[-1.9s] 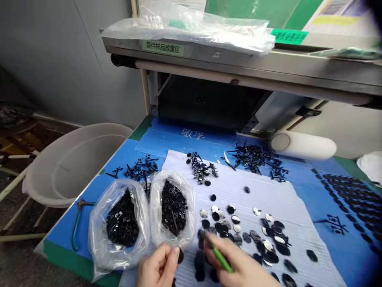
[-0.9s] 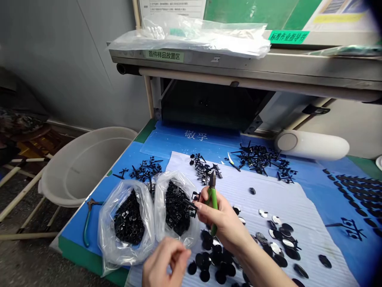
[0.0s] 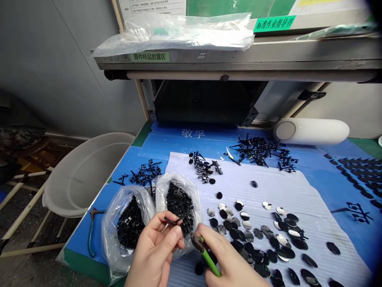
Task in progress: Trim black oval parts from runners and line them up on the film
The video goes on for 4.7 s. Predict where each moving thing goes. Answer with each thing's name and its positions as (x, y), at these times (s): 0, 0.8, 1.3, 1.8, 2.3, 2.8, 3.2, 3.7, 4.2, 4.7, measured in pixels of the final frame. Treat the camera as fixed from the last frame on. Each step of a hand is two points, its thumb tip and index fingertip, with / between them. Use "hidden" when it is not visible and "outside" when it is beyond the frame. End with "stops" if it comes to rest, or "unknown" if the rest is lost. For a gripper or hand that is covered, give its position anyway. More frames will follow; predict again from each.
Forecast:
green-handled cutting pliers: (207, 257) (212, 258) (209, 253) (207, 249) (202, 236) (198, 219) (200, 227) (199, 228) (193, 229) (180, 229)
black plastic runner: (178, 222) (187, 230) (188, 228) (188, 228) (184, 217) (179, 203) (182, 216) (180, 217) (173, 223) (156, 225)
left hand: (181, 227)/(175, 220) (188, 230)/(183, 228) (186, 227)/(184, 226) (185, 226)/(181, 224) (180, 215)/(179, 212) (173, 207)/(174, 205) (178, 216)/(176, 214) (176, 218)/(174, 215) (169, 223)/(168, 222) (150, 227)/(151, 226)
right hand: (218, 273)/(200, 252) (226, 278)/(203, 258) unknown

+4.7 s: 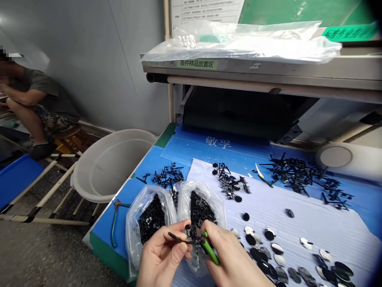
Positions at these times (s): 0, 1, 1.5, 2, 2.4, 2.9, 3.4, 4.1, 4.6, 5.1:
green-handled cutting pliers: (208, 247) hidden hidden hidden (221, 261) (224, 269) (227, 271) (234, 275) (235, 271) (231, 246)
black plastic runner: (143, 178) (143, 175) (155, 172) (183, 210) (198, 228) (204, 239) (209, 242) (216, 246) (223, 250) (210, 230)
left hand: (185, 240)/(184, 238) (144, 172)/(143, 169) (155, 169)/(156, 168) (179, 207)/(174, 206) (194, 224)/(190, 225) (201, 235)/(197, 235) (209, 243)/(200, 234) (218, 247)/(206, 239) (225, 252)/(212, 241) (204, 228)/(203, 228)

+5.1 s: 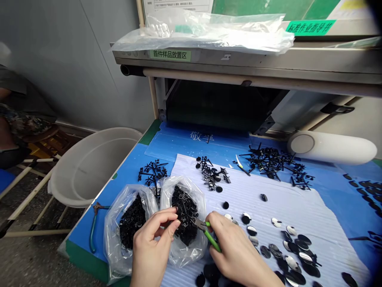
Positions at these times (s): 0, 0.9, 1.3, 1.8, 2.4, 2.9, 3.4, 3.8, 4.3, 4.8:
green-handled cutting pliers: (208, 234) (207, 245) (206, 246) (202, 245) (174, 220) (196, 221) (198, 235) (207, 246) (220, 275) outside
black plastic runner: (184, 221) (190, 238) (187, 243) (186, 247) (107, 202) hidden hidden hidden hidden hidden
black plastic runner: hidden hidden hidden hidden hidden (150, 173) (181, 229) (193, 249) (204, 265) (192, 266)
left hand: (179, 220)/(178, 220) (181, 238)/(181, 239) (178, 240)/(178, 243) (176, 247)/(176, 250) (109, 200)/(111, 194) (152, 171)/(151, 174) (177, 220)/(177, 213) (189, 234)/(187, 229) (187, 228)/(194, 220) (195, 253)/(200, 252)
right hand: (219, 244)/(212, 238) (218, 256)/(203, 242) (215, 256)/(206, 249) (211, 255)/(197, 238) (190, 230)/(182, 225) (209, 234)/(201, 228) (207, 249)/(194, 230) (217, 261)/(200, 241) outside outside

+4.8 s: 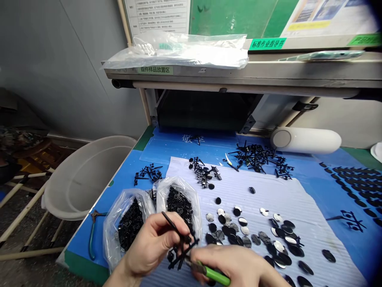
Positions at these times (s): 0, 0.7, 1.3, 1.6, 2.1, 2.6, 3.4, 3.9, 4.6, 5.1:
green-handled cutting pliers: (210, 273) (198, 240) (198, 241) (194, 239) (190, 244) (178, 241) (182, 242) (202, 246) (204, 242) (206, 248)
black plastic runner: (181, 247) (182, 241) (181, 241) (174, 242) (172, 238) (155, 239) (156, 223) (187, 228) (187, 224) (188, 222)
left hand: (184, 236)/(188, 236) (175, 241)/(178, 241) (175, 239)/(178, 240) (167, 235)/(169, 234) (163, 236)/(165, 235) (146, 236)/(149, 237) (148, 225)/(149, 221) (179, 227)/(182, 220) (186, 225)/(184, 218) (185, 222)/(181, 216)
right hand: outside/(203, 274) (207, 253)/(191, 235) (205, 250)/(194, 241) (202, 249)/(190, 239) (199, 253)/(184, 235) (188, 250)/(174, 239) (195, 253)/(181, 241) (212, 257)/(197, 241) (213, 249)/(204, 242) (218, 260)/(200, 241)

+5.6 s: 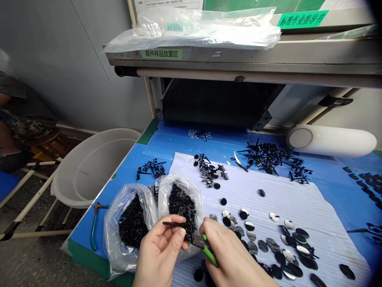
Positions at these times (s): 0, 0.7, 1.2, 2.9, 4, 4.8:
green-handled cutting pliers: (206, 250) (211, 241) (207, 242) hidden (209, 252) (209, 257)
black plastic runner: (187, 227) (186, 219) (184, 223) hidden hidden hidden
black plastic runner: hidden hidden hidden (149, 182) (193, 233) (191, 228)
left hand: (185, 227)/(182, 221) (184, 219)/(180, 213) (183, 218)/(177, 212) (146, 189)/(151, 181) (191, 224)/(184, 224) (187, 221)/(181, 220)
right hand: (215, 256)/(205, 247) (228, 254)/(217, 246) (221, 256)/(208, 245) unknown

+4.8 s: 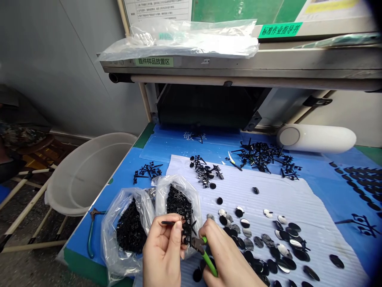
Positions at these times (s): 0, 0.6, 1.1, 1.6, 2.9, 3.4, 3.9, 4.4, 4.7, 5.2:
green-handled cutting pliers: (205, 255) (200, 257) (200, 253) (209, 236) (193, 251) (190, 247) (164, 231) (187, 223) (193, 225) (197, 230)
black plastic runner: (186, 227) (185, 229) (183, 225) (182, 218) (173, 247) (170, 249) (142, 233) hidden hidden hidden
black plastic runner: hidden hidden hidden hidden hidden hidden (135, 175) (135, 175) (131, 171) (174, 224)
left hand: (182, 221)/(177, 220) (180, 222)/(175, 221) (177, 219)/(174, 218) (174, 215)/(174, 214) (163, 242)/(161, 245) (160, 246)/(160, 249) (134, 236)/(135, 232) (113, 178)/(107, 171) (132, 169)/(132, 169) (178, 230)/(171, 222)
right hand: (218, 267)/(201, 247) (212, 270)/(196, 250) (209, 262)/(200, 253) (223, 251)/(214, 241) (203, 259)/(186, 246) (199, 256)/(183, 238) (179, 240)/(167, 235) (199, 233)/(188, 223) (200, 233)/(188, 220) (194, 247)/(178, 222)

